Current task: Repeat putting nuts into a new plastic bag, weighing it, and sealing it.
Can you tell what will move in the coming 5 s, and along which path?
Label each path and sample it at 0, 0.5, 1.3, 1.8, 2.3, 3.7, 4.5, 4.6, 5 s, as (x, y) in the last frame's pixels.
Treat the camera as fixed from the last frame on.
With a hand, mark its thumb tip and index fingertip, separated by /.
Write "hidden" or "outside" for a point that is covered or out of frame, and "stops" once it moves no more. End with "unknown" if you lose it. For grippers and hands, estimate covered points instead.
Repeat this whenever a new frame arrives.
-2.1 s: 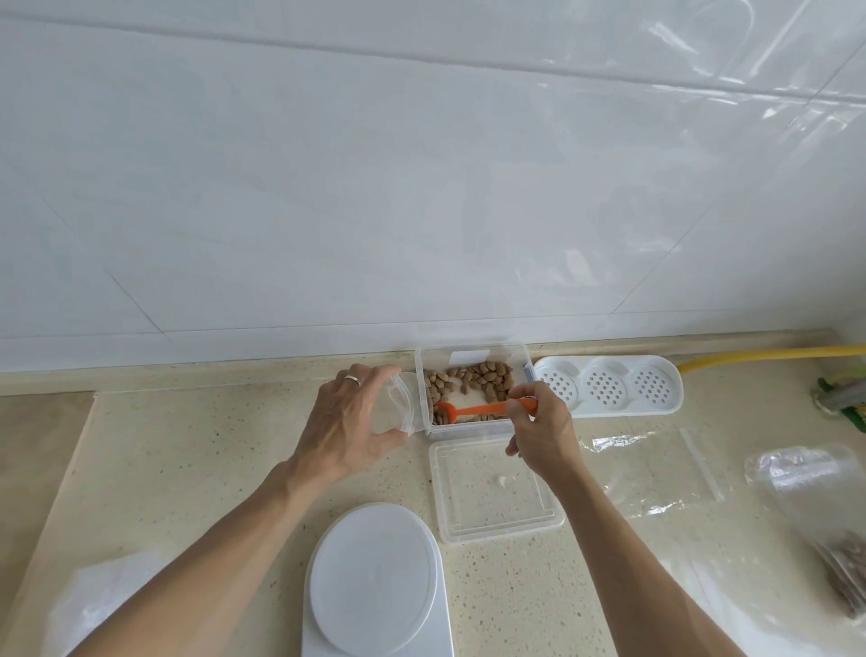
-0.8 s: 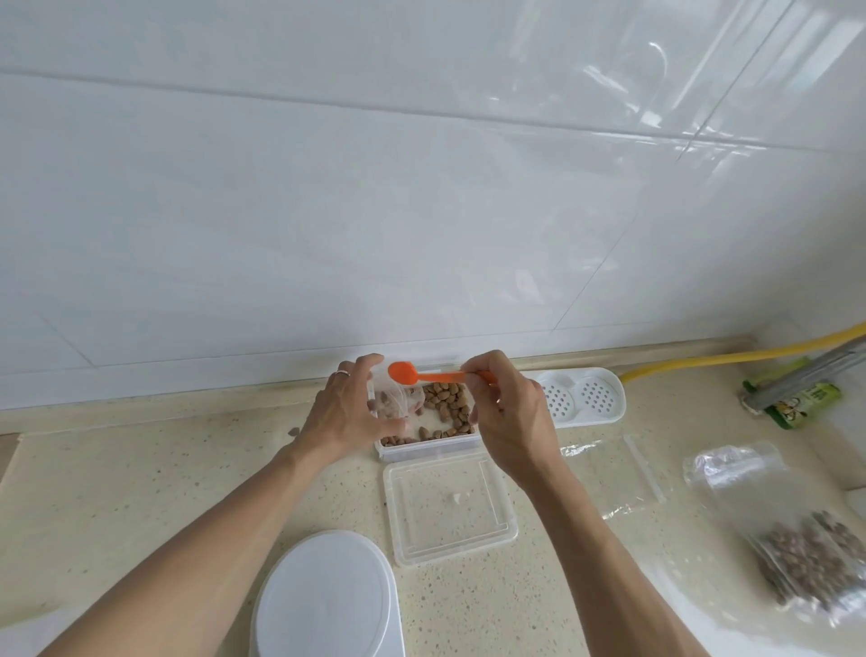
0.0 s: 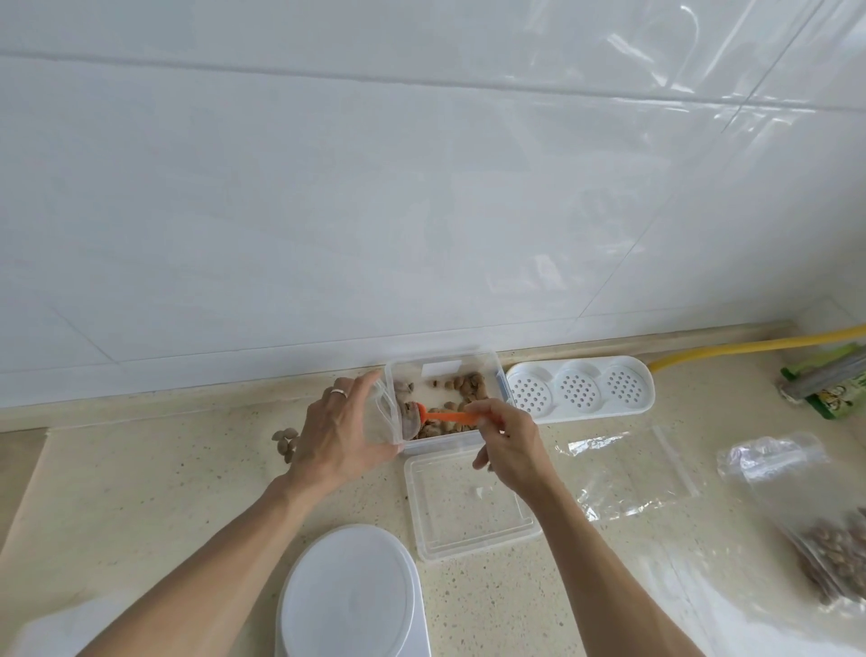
orange plastic spoon: (452, 416) (480, 399) (460, 387) (496, 405) (464, 420) (483, 370) (458, 418) (464, 413) (487, 375)
clear zip plastic bag: (379, 413) (385, 406) (402, 396) (389, 409) (392, 410) (386, 402) (377, 409) (376, 407) (396, 398)
left hand: (406, 445)/(379, 368) (404, 432)/(383, 362) (428, 417)/(398, 350) (409, 439)/(388, 364) (412, 441)/(392, 365) (412, 425)/(379, 363) (411, 434)/(378, 366) (405, 436)/(375, 365) (419, 423)/(391, 354)
right hand: (486, 417)/(467, 412) (529, 415)/(517, 401) (505, 381)/(483, 383) (531, 404)/(511, 405) (503, 422)/(489, 415) (531, 372)/(514, 368) (505, 418)/(491, 411) (512, 419)/(499, 410) (542, 380)/(530, 370)

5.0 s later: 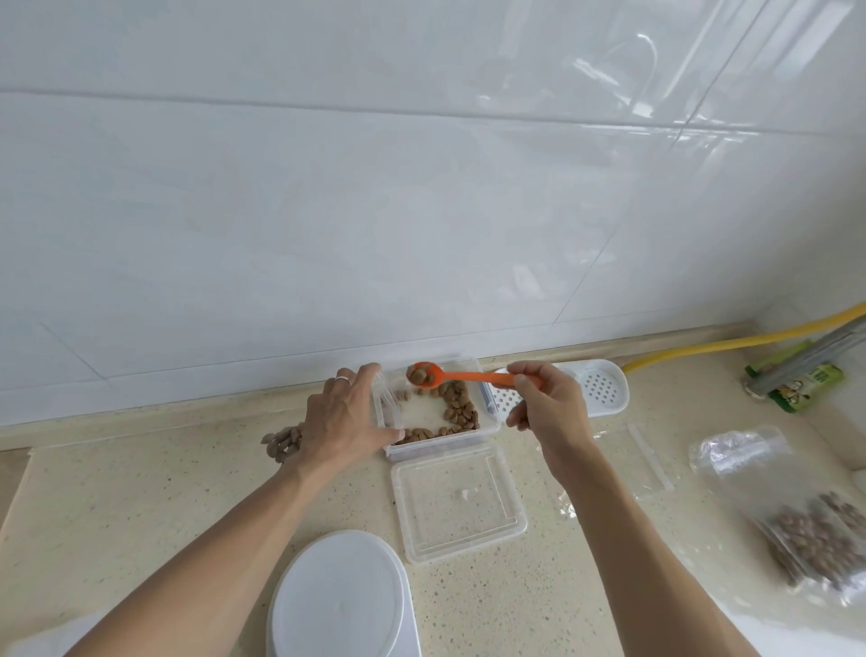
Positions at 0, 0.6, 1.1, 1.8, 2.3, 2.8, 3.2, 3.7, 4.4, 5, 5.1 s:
orange plastic spoon: (467, 377) (479, 383) (574, 564) (552, 652) stops
clear zip plastic bag: (382, 405) (408, 403) (484, 508) (491, 532) (474, 548) (407, 530) (382, 566) (385, 575) stops
left hand: (404, 428)/(376, 362) (434, 431)/(396, 361) (535, 578)/(505, 460) (538, 623)/(518, 493) (522, 652)/(496, 489) (363, 573)/(356, 551) (320, 573)/(325, 545) (302, 650)/(287, 562) outside/(286, 575) (449, 533)/(441, 491) (459, 533)/(453, 496)
right hand: (520, 382)/(508, 373) (533, 384)/(514, 382) (613, 609)/(618, 596) (628, 601)/(616, 610) (546, 531)/(522, 536) (499, 531)/(487, 538) (468, 560)/(470, 545) (403, 547)/(424, 493) (395, 564)/(419, 500) (498, 591)/(513, 570) (478, 609)/(492, 589)

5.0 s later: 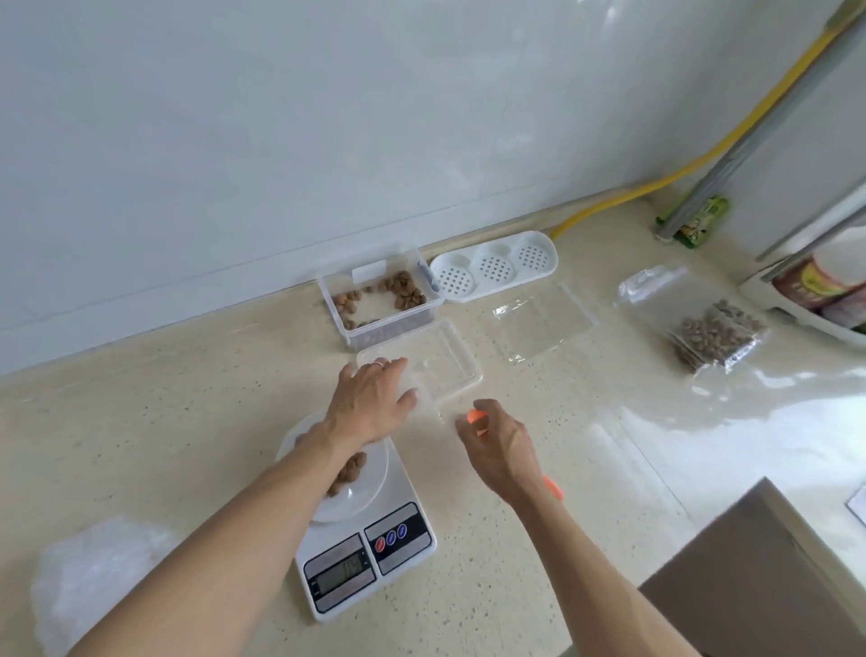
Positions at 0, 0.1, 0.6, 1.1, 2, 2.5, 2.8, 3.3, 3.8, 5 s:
clear zip plastic bag: (386, 444) (386, 444) (399, 393) (420, 371) (413, 398) (517, 363) (591, 338) (716, 273) (699, 305) (692, 310)
left hand: (415, 385)/(403, 359) (423, 385)/(414, 362) (419, 342)/(412, 339) (428, 323)/(422, 324) (431, 327)/(424, 351) (525, 302)/(526, 322) (623, 278)/(621, 293) (708, 231)/(721, 239) (683, 263)/(676, 269) (544, 353)/(519, 308)
right hand: (461, 416)/(474, 403) (449, 434)/(460, 423) (458, 377)/(454, 367) (474, 335)/(477, 357) (445, 339)/(442, 355) (575, 308)/(575, 330) (649, 289)/(652, 304) (765, 302)/(774, 307) (749, 312)/(761, 315) (601, 321)/(595, 300)

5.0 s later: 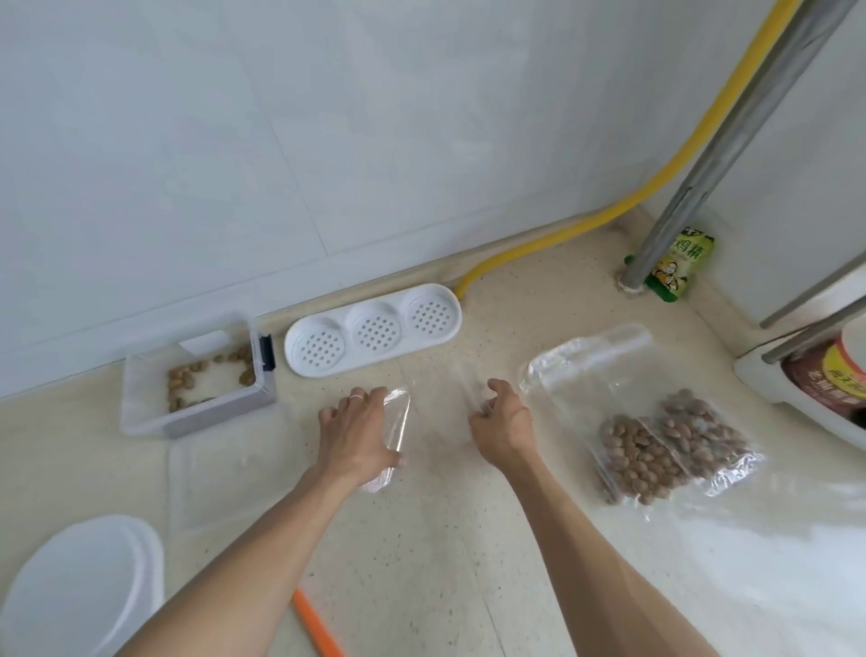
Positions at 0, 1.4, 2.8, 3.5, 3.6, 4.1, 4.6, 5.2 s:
orange plastic spoon: (309, 616) (309, 616) (309, 616) (309, 616) (309, 616) (264, 558) (141, 518) outside
clear zip plastic bag: (436, 423) (56, 598) (7, 619) (7, 619) (7, 619) (7, 619) (7, 619) outside
left hand: (402, 453)/(383, 389) outside outside outside/(113, 622) outside/(148, 600) (119, 588)/(121, 525) (24, 551)/(36, 510) outside
right hand: (484, 416)/(492, 380) (135, 577)/(178, 565) outside outside/(319, 626) (298, 641)/(340, 615) (266, 593)/(270, 587) (135, 564)/(132, 559) outside

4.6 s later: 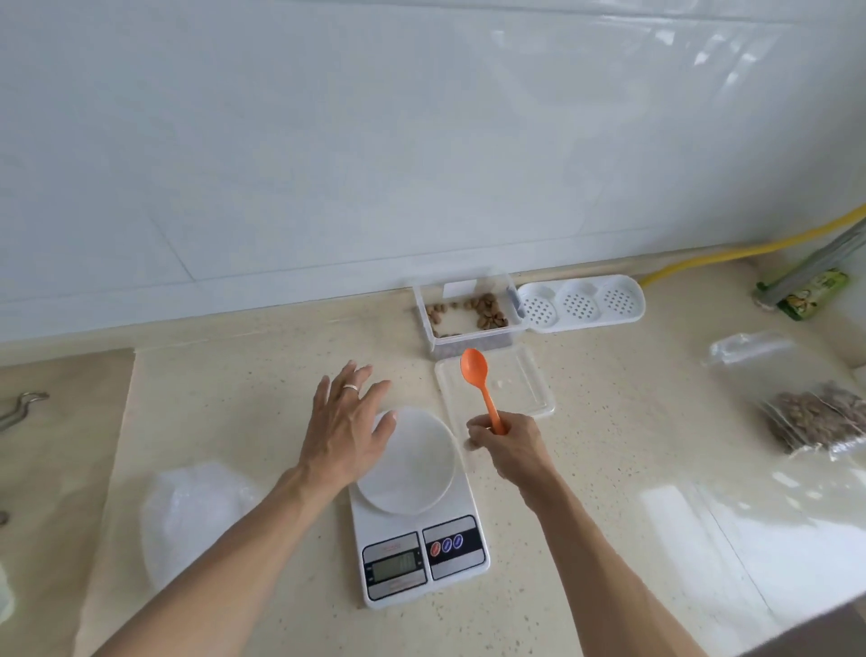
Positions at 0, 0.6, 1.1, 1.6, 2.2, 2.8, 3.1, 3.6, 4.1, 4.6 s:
orange plastic spoon: (487, 398) (486, 350) (554, 311) (525, 289) (513, 293) (518, 295) (489, 315) (504, 308) (508, 275) (505, 247)
clear zip plastic bag: (403, 444) (420, 424) (447, 383) (479, 348) (444, 323) (411, 324) (406, 324) (417, 309) (456, 292) (452, 273)
left hand: (387, 412)/(380, 386) (452, 351)/(458, 376) (444, 316)/(441, 351) (513, 402)/(476, 290) (467, 360)/(444, 292) (428, 346)/(404, 290) (424, 347)/(394, 292) (432, 331)/(409, 277) (469, 315)/(458, 261) (475, 306)/(447, 249)
right hand: (477, 433)/(471, 431) (478, 401)/(468, 401) (515, 361)/(518, 363) (492, 335)/(487, 333) (526, 326)/(516, 334) (539, 277)/(530, 282) (514, 304)/(510, 304) (541, 303)/(538, 299) (543, 270)/(538, 268) (533, 238)/(527, 237)

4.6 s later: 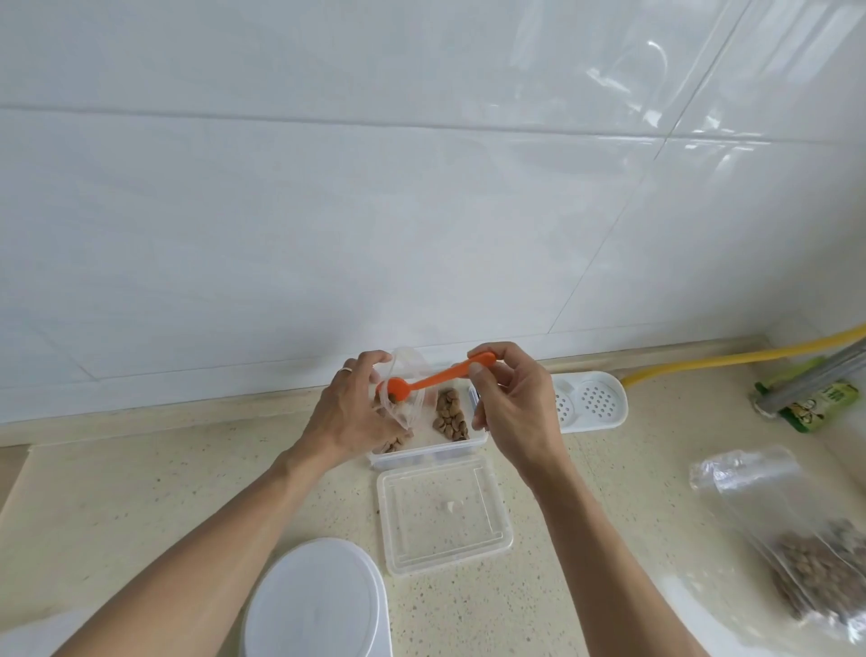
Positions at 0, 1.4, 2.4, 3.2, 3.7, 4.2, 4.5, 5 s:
orange plastic spoon: (440, 375) (438, 428) (425, 367) (425, 404) (435, 428) (461, 397) (426, 376) (466, 363)
clear zip plastic bag: (388, 389) (363, 420) (370, 402) (353, 414) (356, 414) (351, 406) (363, 407) (365, 408)
left hand: (417, 425)/(390, 355) (383, 439)/(356, 366) (394, 411)/(362, 351) (378, 434)/(347, 370) (375, 433)/(347, 367) (364, 424)/(340, 356) (385, 425)/(357, 358) (384, 424)/(350, 361)
right hand: (476, 364)/(468, 363) (470, 420)/(461, 416) (465, 360)/(453, 361) (458, 401)/(444, 399) (471, 417)/(461, 413) (505, 396)/(497, 392) (466, 363)/(455, 359) (498, 357)/(487, 354)

